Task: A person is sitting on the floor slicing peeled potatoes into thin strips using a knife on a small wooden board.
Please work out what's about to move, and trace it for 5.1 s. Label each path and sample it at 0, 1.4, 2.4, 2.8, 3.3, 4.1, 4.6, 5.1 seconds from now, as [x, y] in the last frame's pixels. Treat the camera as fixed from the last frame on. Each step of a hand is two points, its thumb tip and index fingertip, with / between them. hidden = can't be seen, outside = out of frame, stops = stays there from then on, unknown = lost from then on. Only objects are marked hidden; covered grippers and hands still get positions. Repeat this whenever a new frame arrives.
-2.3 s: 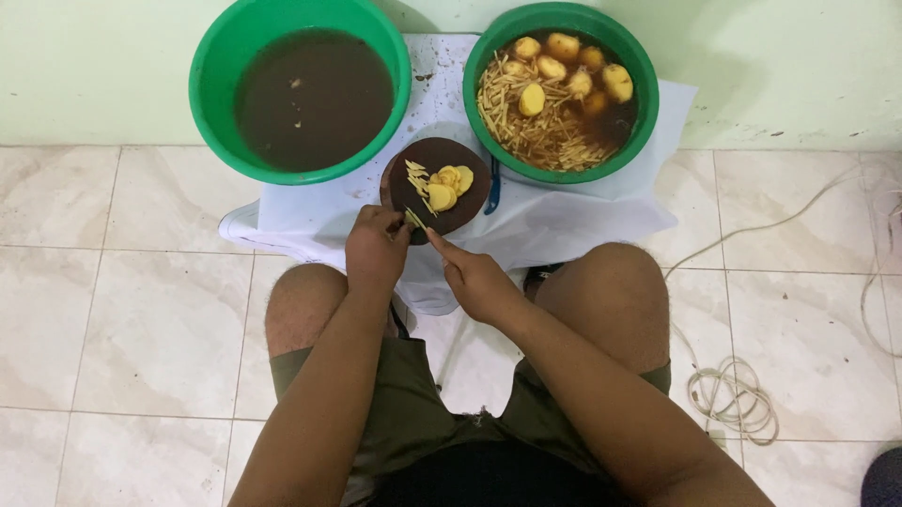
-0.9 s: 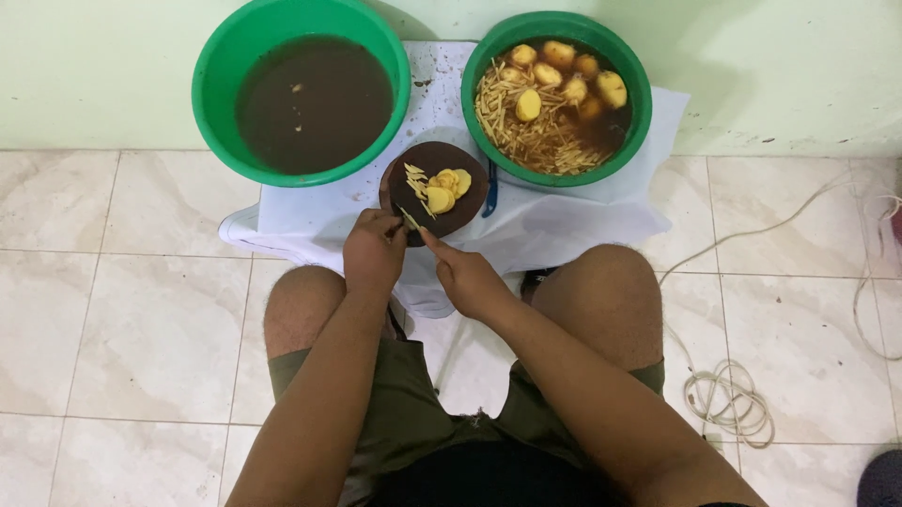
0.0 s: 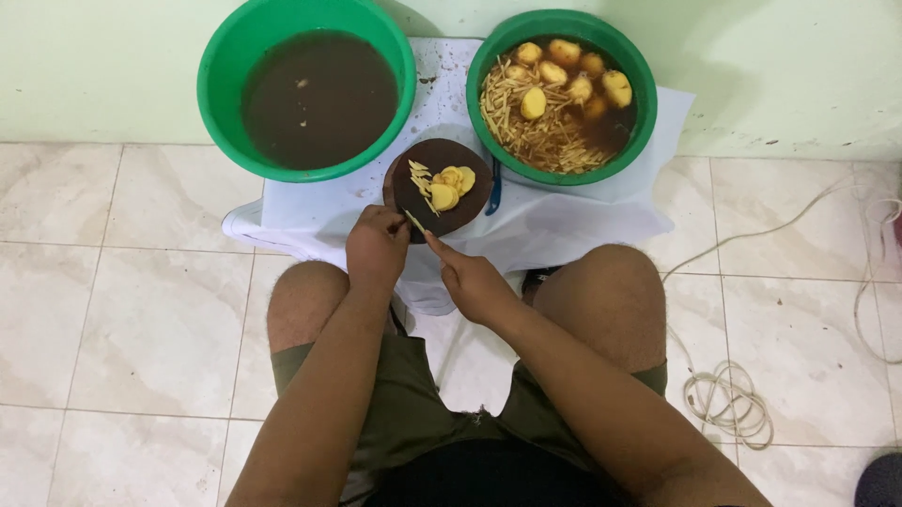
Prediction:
kitchen knife: [423, 232] [445, 239] [460, 244] [456, 242] [434, 242] [455, 215] [447, 227] [442, 231]
yellow potato slice: [444, 197] [444, 197] [444, 196] [444, 188] [386, 193] [416, 221] [425, 216] [424, 216]
left hand: [402, 226]/[402, 224] [421, 225]/[421, 210] [440, 209]/[436, 185] [431, 188]/[430, 182] [377, 190]/[373, 190] [415, 235]/[403, 218] [423, 229]/[413, 211] [422, 231]/[413, 213]
right hand: [447, 264]/[431, 235] [446, 252]/[445, 227] [475, 269]/[476, 251] [471, 269]/[470, 254] [457, 256]/[446, 252] [478, 249]/[459, 219] [472, 267]/[453, 232] [469, 271]/[448, 236]

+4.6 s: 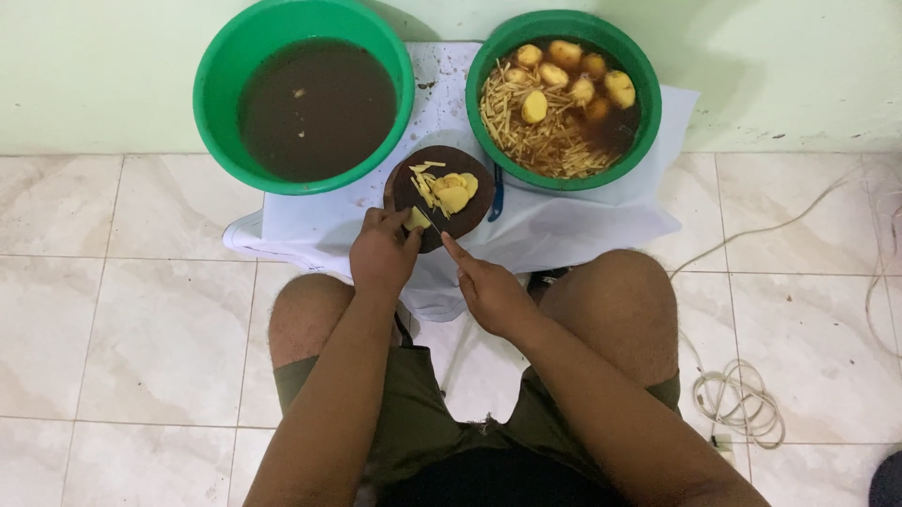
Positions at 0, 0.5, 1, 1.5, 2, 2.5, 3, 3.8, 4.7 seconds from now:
right hand: [466, 271]/[446, 235] [463, 276]/[441, 240] [466, 273]/[443, 239] [460, 267]/[440, 234] [456, 264]/[436, 232] [459, 267]/[440, 237] [454, 259]/[435, 226] [451, 256]/[433, 223] [449, 262]/[429, 229]

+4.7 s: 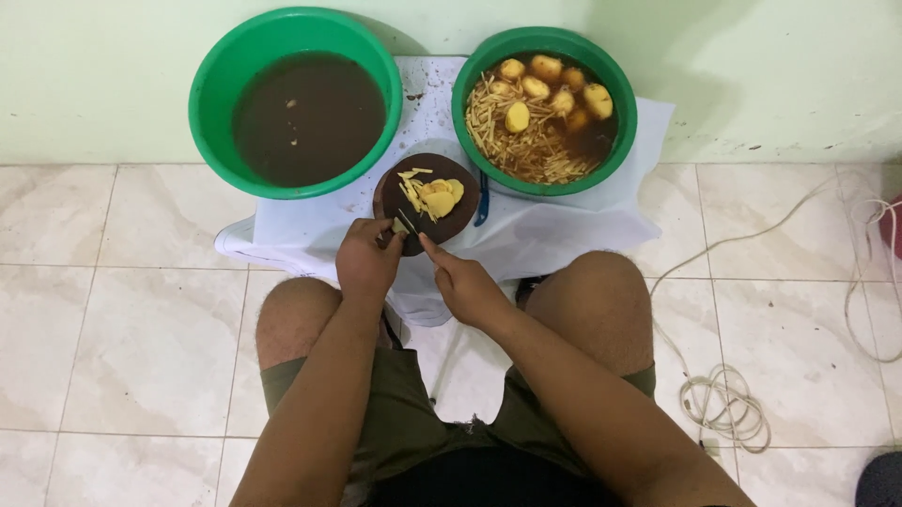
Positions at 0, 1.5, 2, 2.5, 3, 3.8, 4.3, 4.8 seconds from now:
kitchen knife: [419, 234] [416, 234] [413, 238] [413, 241] [413, 235] [420, 231] [437, 244] [449, 258]
left hand: [400, 237]/[388, 225] [394, 236]/[387, 226] [392, 237]/[388, 230] [391, 237]/[386, 230] [393, 235]/[388, 229] [399, 228]/[396, 224] [419, 248]/[428, 226] [423, 231]/[415, 211]
right hand: [440, 268]/[421, 237] [439, 270]/[420, 236] [436, 273]/[418, 242] [439, 276]/[419, 243] [438, 272]/[419, 239] [438, 265]/[422, 232] [446, 258]/[438, 237] [473, 291]/[465, 264]

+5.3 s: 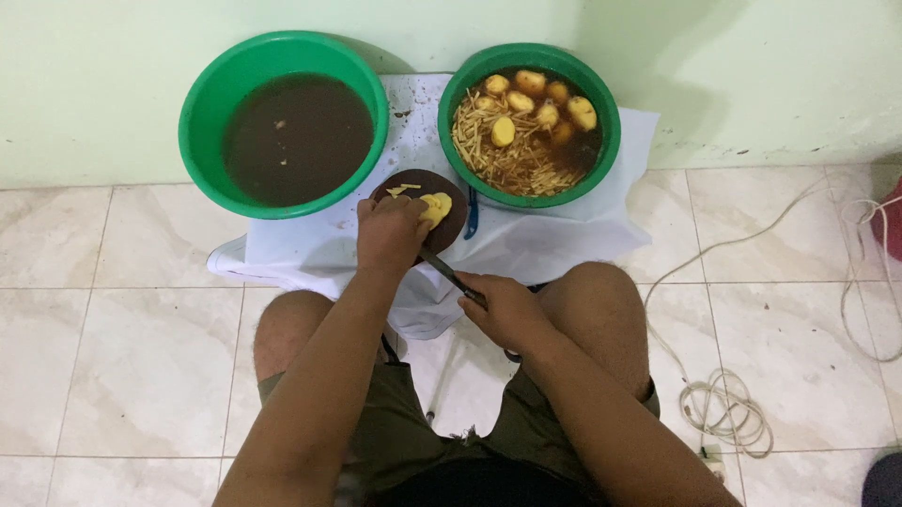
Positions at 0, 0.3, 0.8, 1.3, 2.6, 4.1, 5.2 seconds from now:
kitchen knife: [444, 269] [430, 280] [420, 255] [416, 242] [421, 257] [414, 253] [414, 260]
yellow potato slice: [428, 213] [416, 214] [389, 214] [393, 242] [405, 247] stops
left hand: [426, 223]/[421, 209] [405, 216]/[404, 212] [379, 218]/[382, 219] [383, 241]/[386, 238] [396, 253]/[396, 245] stops
right hand: [464, 297]/[457, 273] [449, 302]/[436, 281] [445, 274]/[433, 260] [446, 264]/[437, 250] [449, 298]/[429, 263] [441, 290]/[421, 257] [439, 296]/[420, 263]

